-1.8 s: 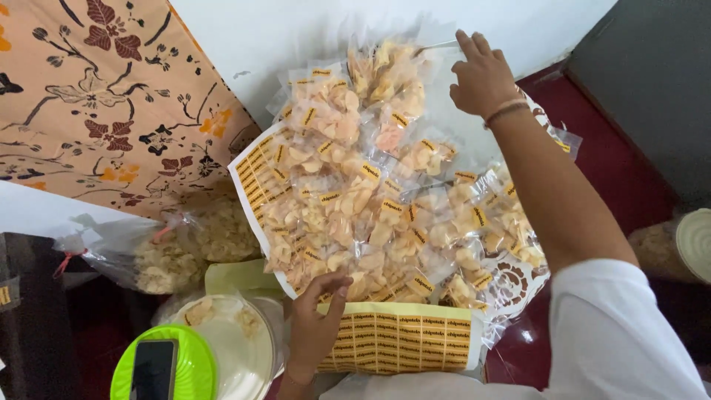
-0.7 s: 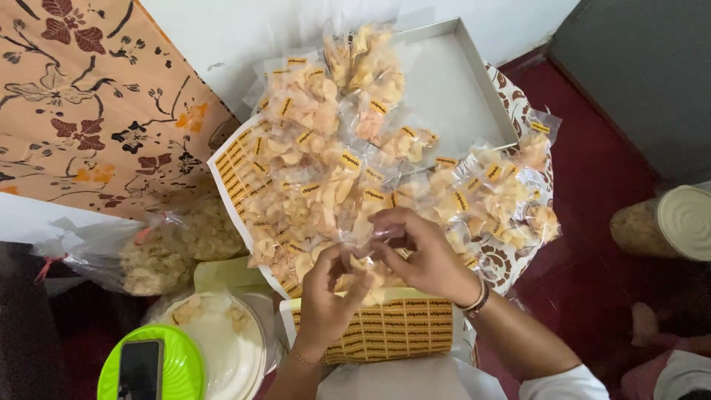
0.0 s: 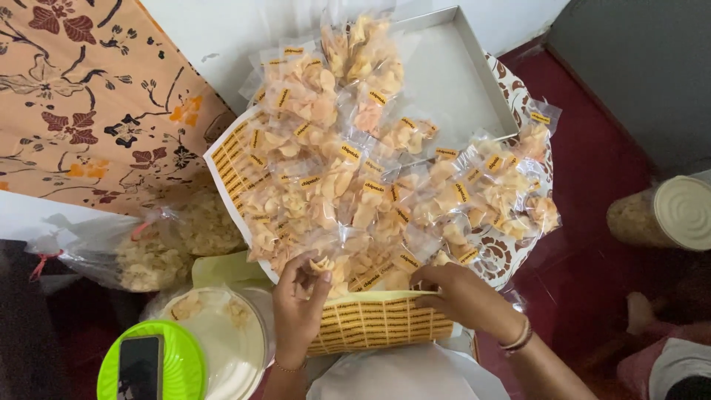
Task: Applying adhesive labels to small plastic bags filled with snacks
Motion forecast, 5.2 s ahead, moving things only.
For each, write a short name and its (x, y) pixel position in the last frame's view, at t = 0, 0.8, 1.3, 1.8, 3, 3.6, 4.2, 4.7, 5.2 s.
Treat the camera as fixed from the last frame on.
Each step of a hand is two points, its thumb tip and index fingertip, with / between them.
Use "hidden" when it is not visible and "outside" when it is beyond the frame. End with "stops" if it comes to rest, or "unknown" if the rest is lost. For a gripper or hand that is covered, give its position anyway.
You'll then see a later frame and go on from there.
small clear bag of chips: (322, 261) (308, 272) (336, 281) (338, 279) (333, 278) (329, 260) (382, 279) stops
sheet of yellow labels: (375, 320) (405, 274) (415, 286) (416, 290) (411, 290) (396, 312) stops
small yellow label sticker: hidden (357, 230) (383, 243) (389, 252) hidden (384, 244) stops
left hand: (327, 275)/(319, 256) (291, 254)/(298, 255) (322, 258)/(327, 263) (322, 260)/(329, 259) (315, 262)/(321, 261) (317, 256)/(321, 248) (374, 256)/(375, 238) (368, 256)/(380, 248) (371, 252)/(385, 243)
right hand: (419, 301)/(413, 286) (456, 225)/(451, 216) (369, 263)/(375, 234) (370, 267)/(378, 243) (370, 258)/(373, 256) (394, 245)/(399, 247) (395, 258)/(402, 234) (400, 254)/(410, 231) (397, 253)/(410, 231)

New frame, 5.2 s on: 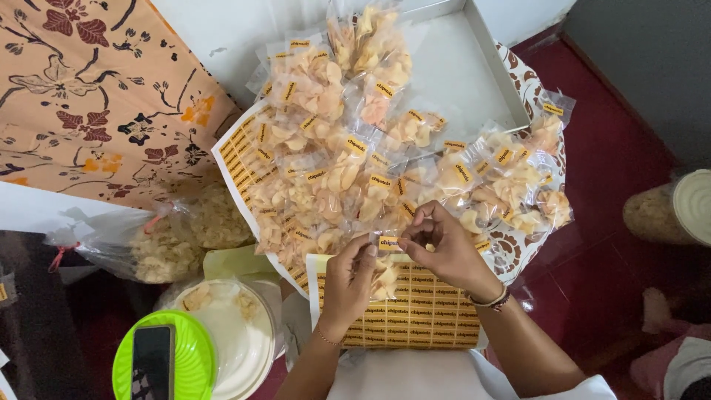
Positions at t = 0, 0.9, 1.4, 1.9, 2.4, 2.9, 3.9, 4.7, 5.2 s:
small clear bag of chips: (383, 270) (382, 255) (382, 251) (382, 252) (382, 253) (382, 253) (383, 252) (383, 249) (389, 233)
small yellow label sticker: (390, 242) (387, 229) (387, 226) (386, 227) (387, 229) (386, 229) (384, 235) (386, 238) (388, 221)
left hand: (373, 246)/(387, 238) (369, 233)/(382, 225) (368, 231)/(380, 226) (368, 232)/(379, 226) (370, 234)/(380, 225) (372, 234)/(380, 226) (377, 234)/(383, 234) (375, 234)/(380, 234) (374, 221)/(380, 219)
right hand: (400, 248)/(413, 225) (398, 235)/(411, 210) (399, 232)/(411, 205) (399, 233)/(411, 207) (399, 233)/(410, 208) (399, 233)/(410, 208) (396, 241)/(406, 214) (414, 244)/(408, 209) (422, 237)/(420, 194)

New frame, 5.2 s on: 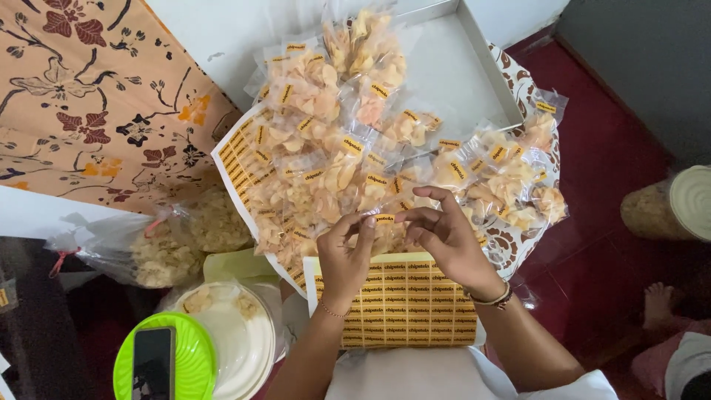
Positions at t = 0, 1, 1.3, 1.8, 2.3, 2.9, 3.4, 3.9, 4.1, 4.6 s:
small clear bag of chips: (386, 230) (386, 229) (388, 228) (390, 229) (388, 230) (384, 220) (389, 209) (392, 212) (391, 218) (390, 233)
left hand: (370, 219)/(376, 217) (393, 226)/(390, 215) (391, 227)/(389, 215) (392, 228)/(396, 213) (386, 226)/(388, 214) (384, 220)/(375, 200) (381, 216)/(372, 195) (393, 219)/(381, 195) (389, 221)/(379, 196) (388, 233)/(378, 208)
right hand: (418, 234)/(416, 192) (401, 227)/(418, 187) (399, 229)/(418, 189) (398, 231)/(416, 193) (393, 228)/(413, 196) (394, 234)/(410, 195) (394, 234)/(411, 195) (399, 234)/(420, 197) (400, 239)/(417, 203) (400, 258)/(421, 215)

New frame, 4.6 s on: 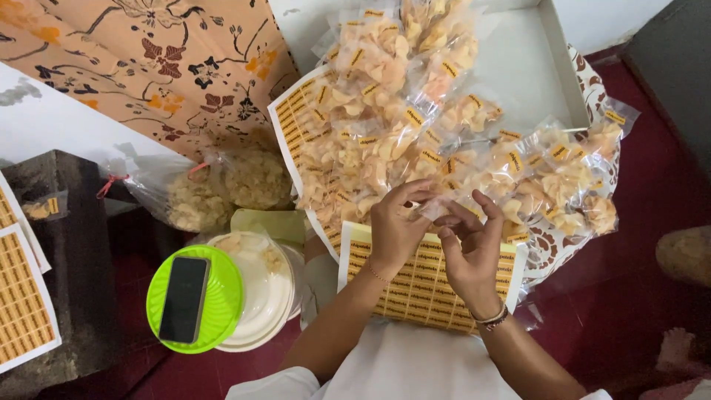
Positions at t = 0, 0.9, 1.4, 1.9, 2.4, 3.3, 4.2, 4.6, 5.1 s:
small clear bag of chips: (440, 206) (435, 214) (424, 215) (430, 219) (545, 206) (570, 198) hidden hidden hidden
small clear bag of chips: hidden hidden hidden hidden hidden hidden hidden (527, 24) (469, 199)
small yellow label sticker: hidden hidden (417, 201) (415, 202) (548, 181) (573, 164) hidden hidden hidden
left hand: (438, 206)/(435, 178) (430, 207)/(427, 184) (434, 202)/(421, 178) (437, 198)/(427, 178) (379, 222)/(374, 201) (391, 250)/(380, 235) (394, 260)/(391, 250) (397, 254)/(395, 247) (413, 233)/(412, 205)
right hand: (444, 232)/(475, 193) (444, 224)/(471, 189) (424, 238)/(429, 215) (435, 239)/(436, 216) (541, 216)/(552, 207) (552, 216)/(560, 212) (471, 46)/(482, 23) (542, 18)/(540, 5) (492, 183)/(499, 157)

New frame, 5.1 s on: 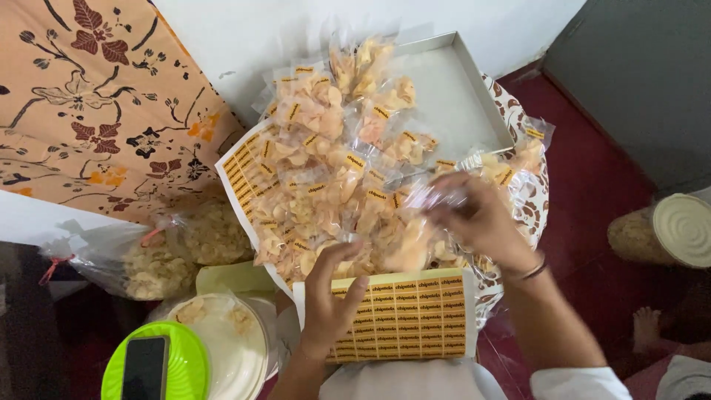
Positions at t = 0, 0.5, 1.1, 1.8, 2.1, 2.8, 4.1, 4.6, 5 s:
small clear bag of chips: (414, 231) (303, 291) (298, 295) (270, 269) (262, 260) (266, 255) (265, 260) stops
sheet of yellow labels: (386, 317) (386, 317) (385, 320) (380, 300) (377, 300) (380, 290) stops
small yellow label sticker: hidden hidden hidden (444, 269) (438, 272) (438, 256) stops
left hand: (366, 276)/(361, 246) (297, 290)/(295, 276) (286, 291)/(293, 287) (260, 273)/(266, 271) (248, 263)/(256, 266) (254, 257)/(261, 259) (257, 263)/(263, 265) stops
right hand: (432, 213)/(433, 188) (432, 269)/(433, 247) (452, 296)/(445, 278) (451, 261)/(449, 264) (439, 292)/(436, 265) (442, 267)/(442, 254) (438, 258)/(436, 248) (435, 258)/(436, 251) (437, 260)/(442, 255)

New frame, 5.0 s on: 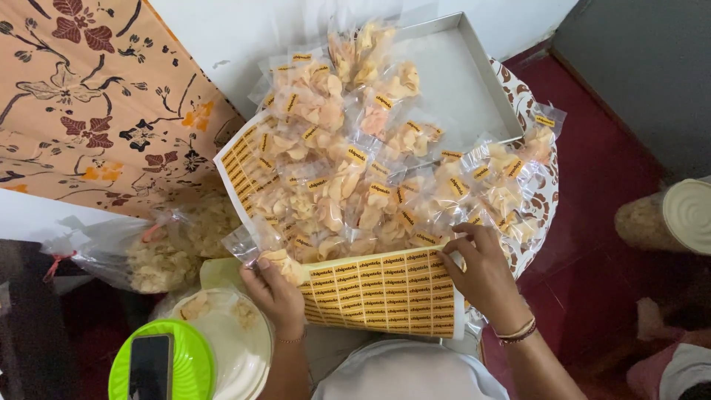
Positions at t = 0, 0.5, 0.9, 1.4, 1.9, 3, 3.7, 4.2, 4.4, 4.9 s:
small clear bag of chips: (269, 258) (303, 266) (349, 268) (373, 270) (375, 271) (376, 264) (378, 239) stops
sheet of yellow labels: (381, 291) (384, 297) (374, 323) stops
small yellow label sticker: (438, 252) (439, 257) (421, 268) (380, 256) (381, 254) (383, 250) (385, 223) stops
left hand: (260, 263)/(266, 263) (293, 270)/(294, 263) (344, 270)/(342, 259) (379, 259)/(382, 249) (384, 262)/(389, 241) (382, 260)/(387, 241) (387, 231)/(386, 214) (382, 233)/(385, 214) (381, 235)/(384, 216) (386, 234)/(389, 221)
right hand: (441, 255)/(446, 251) (442, 262)/(446, 263) (424, 274)/(426, 270) (394, 260)/(412, 250) (393, 257)/(413, 249) (393, 255)/(413, 245) (393, 224)/(402, 215) stops

